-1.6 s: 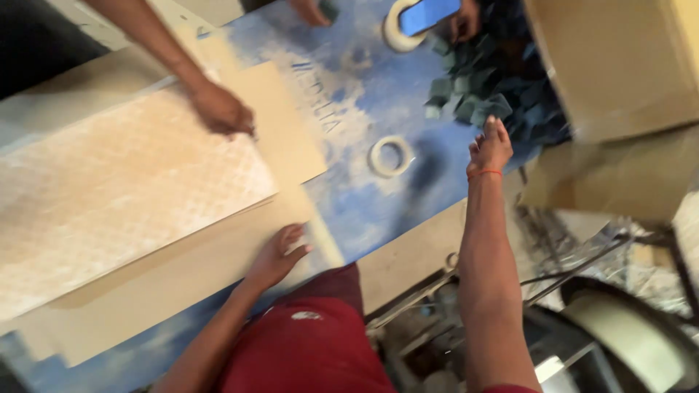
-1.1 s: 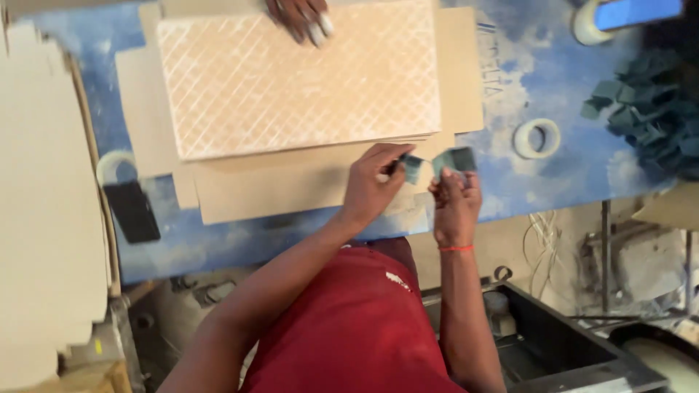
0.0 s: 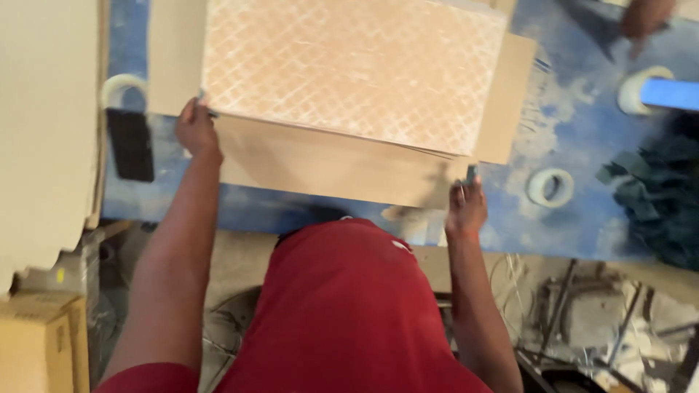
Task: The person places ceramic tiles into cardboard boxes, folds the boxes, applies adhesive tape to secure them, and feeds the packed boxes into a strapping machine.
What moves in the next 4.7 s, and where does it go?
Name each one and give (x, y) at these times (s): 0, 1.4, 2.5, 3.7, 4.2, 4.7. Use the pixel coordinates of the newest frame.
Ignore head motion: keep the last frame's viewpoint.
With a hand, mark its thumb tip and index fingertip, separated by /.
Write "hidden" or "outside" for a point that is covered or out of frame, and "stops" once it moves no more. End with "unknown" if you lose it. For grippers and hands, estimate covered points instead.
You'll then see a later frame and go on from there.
yellow cardboard box: (341, 93) (341, 93) (341, 93) (343, 74) (372, 69) (364, 60)
dark green plastic corner protector: (205, 105) (221, 108) (231, 110) hidden hidden hidden
dark green plastic corner protector: (471, 175) (476, 150) (483, 149) hidden hidden hidden
left hand: (204, 103)/(199, 98) (215, 108)/(218, 102) (226, 110)/(202, 94) (271, 98)/(207, 100) (288, 103)/(224, 80) (257, 140)/(241, 86)
right hand: (479, 181)/(471, 180) (487, 150)/(479, 146) (492, 148)/(499, 165) (456, 163)/(466, 138) (461, 173)/(454, 158) (464, 148)/(469, 130)

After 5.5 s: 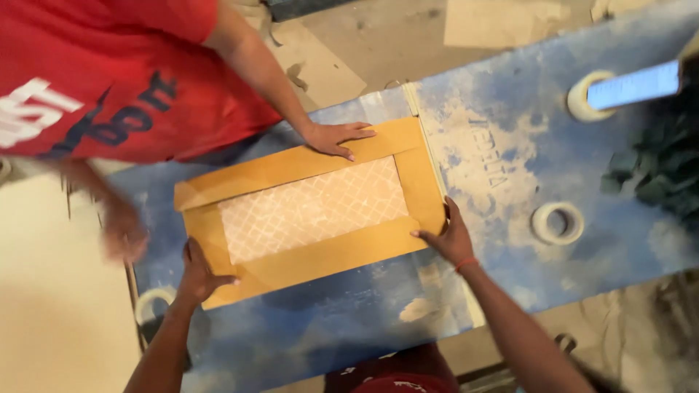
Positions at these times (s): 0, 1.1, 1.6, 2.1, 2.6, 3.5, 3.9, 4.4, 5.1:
yellow cardboard box: (313, 210) (405, 355) outside outside outside outside outside outside outside
stack of beige ceramic tiles: (313, 210) (431, 380) outside outside outside outside outside outside outside
right hand: (413, 231)/(438, 199) outside outside outside outside outside outside outside outside

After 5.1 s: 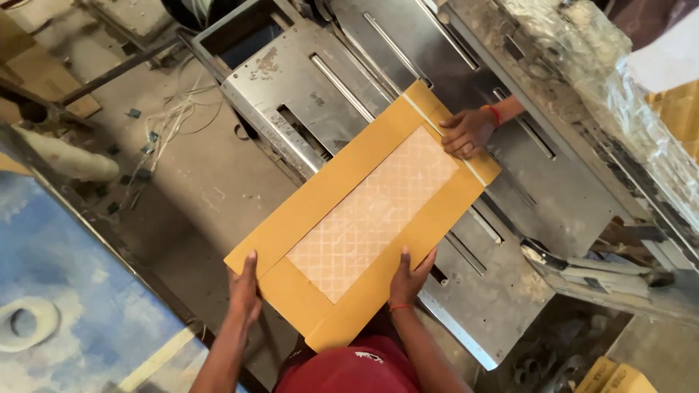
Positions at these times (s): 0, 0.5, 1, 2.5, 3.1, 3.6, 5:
yellow cardboard box: (369, 214) (410, 165) (429, 131) hidden hidden hidden hidden
stack of beige ceramic tiles: (371, 214) (412, 162) (431, 128) hidden hidden hidden hidden
dark green plastic corner protector: hidden hidden hidden outside outside (126, 380) outside
dark green plastic corner protector: hidden hidden hidden outside outside (100, 367) outside
left hand: (254, 254)/(245, 248) (305, 195)/(307, 191) (344, 163)/(291, 173) outside outside outside outside
right hand: (406, 248)/(434, 245) (447, 189)/(468, 183) (419, 208)/(446, 203) outside outside (125, 382)/(100, 364) outside

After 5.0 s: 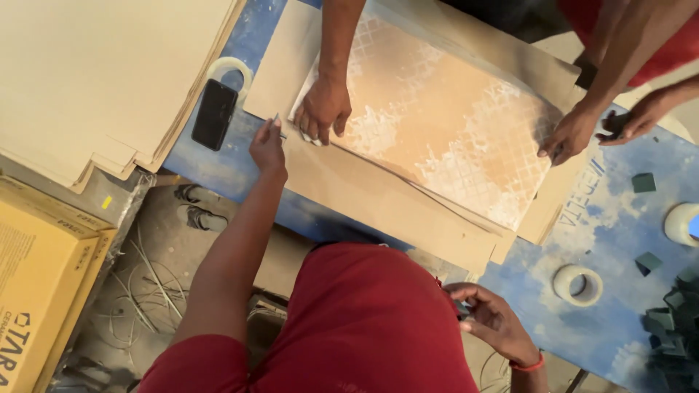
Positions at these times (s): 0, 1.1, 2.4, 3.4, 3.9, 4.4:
yellow cardboard box: (410, 131) (410, 131) (410, 131) (409, 130) (448, 103) (423, 113)
dark green plastic corner protector: (277, 124) (303, 125) (303, 132) hidden hidden hidden
dark green plastic corner protector: (462, 311) (517, 227) (517, 234) hidden hidden hidden
left hand: (278, 121)/(274, 118) (300, 117)/(300, 115) (302, 130)/(296, 132) (323, 145)/(289, 115) (370, 126)/(326, 95) (323, 154)/(323, 97)
right hand: (458, 316)/(455, 298) (532, 229)/(506, 224) (529, 235)/(521, 233) (500, 230)/(511, 210) (505, 234)/(496, 206) (503, 208)/(510, 200)

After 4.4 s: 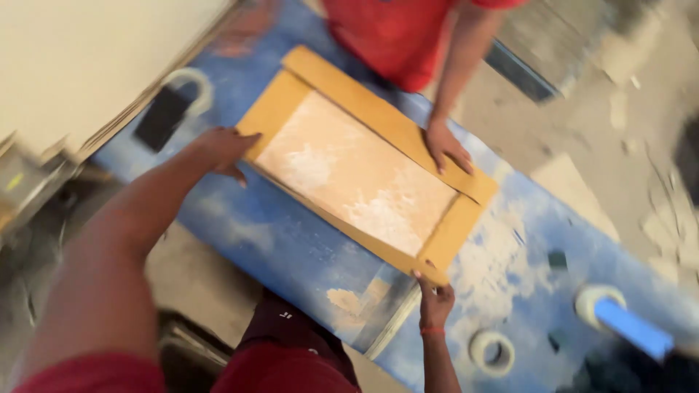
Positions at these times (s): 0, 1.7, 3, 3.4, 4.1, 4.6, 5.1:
yellow cardboard box: (360, 169) outside outside outside outside outside outside
stack of beige ceramic tiles: (356, 172) outside outside outside outside stops
right hand: (416, 275)/(426, 267) outside outside outside outside outside outside

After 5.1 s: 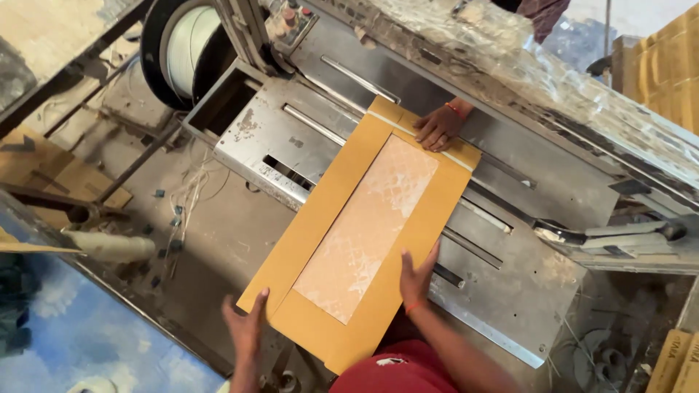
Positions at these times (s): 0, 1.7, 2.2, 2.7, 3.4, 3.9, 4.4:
yellow cardboard box: (366, 229) (402, 138) (283, 221) hidden hidden hidden hidden
stack of beige ceramic tiles: (366, 229) (410, 128) hidden hidden hidden hidden hidden
right hand: (405, 248)/(437, 237) (401, 208)/(423, 200) (220, 304)/(217, 277) outside outside outside outside

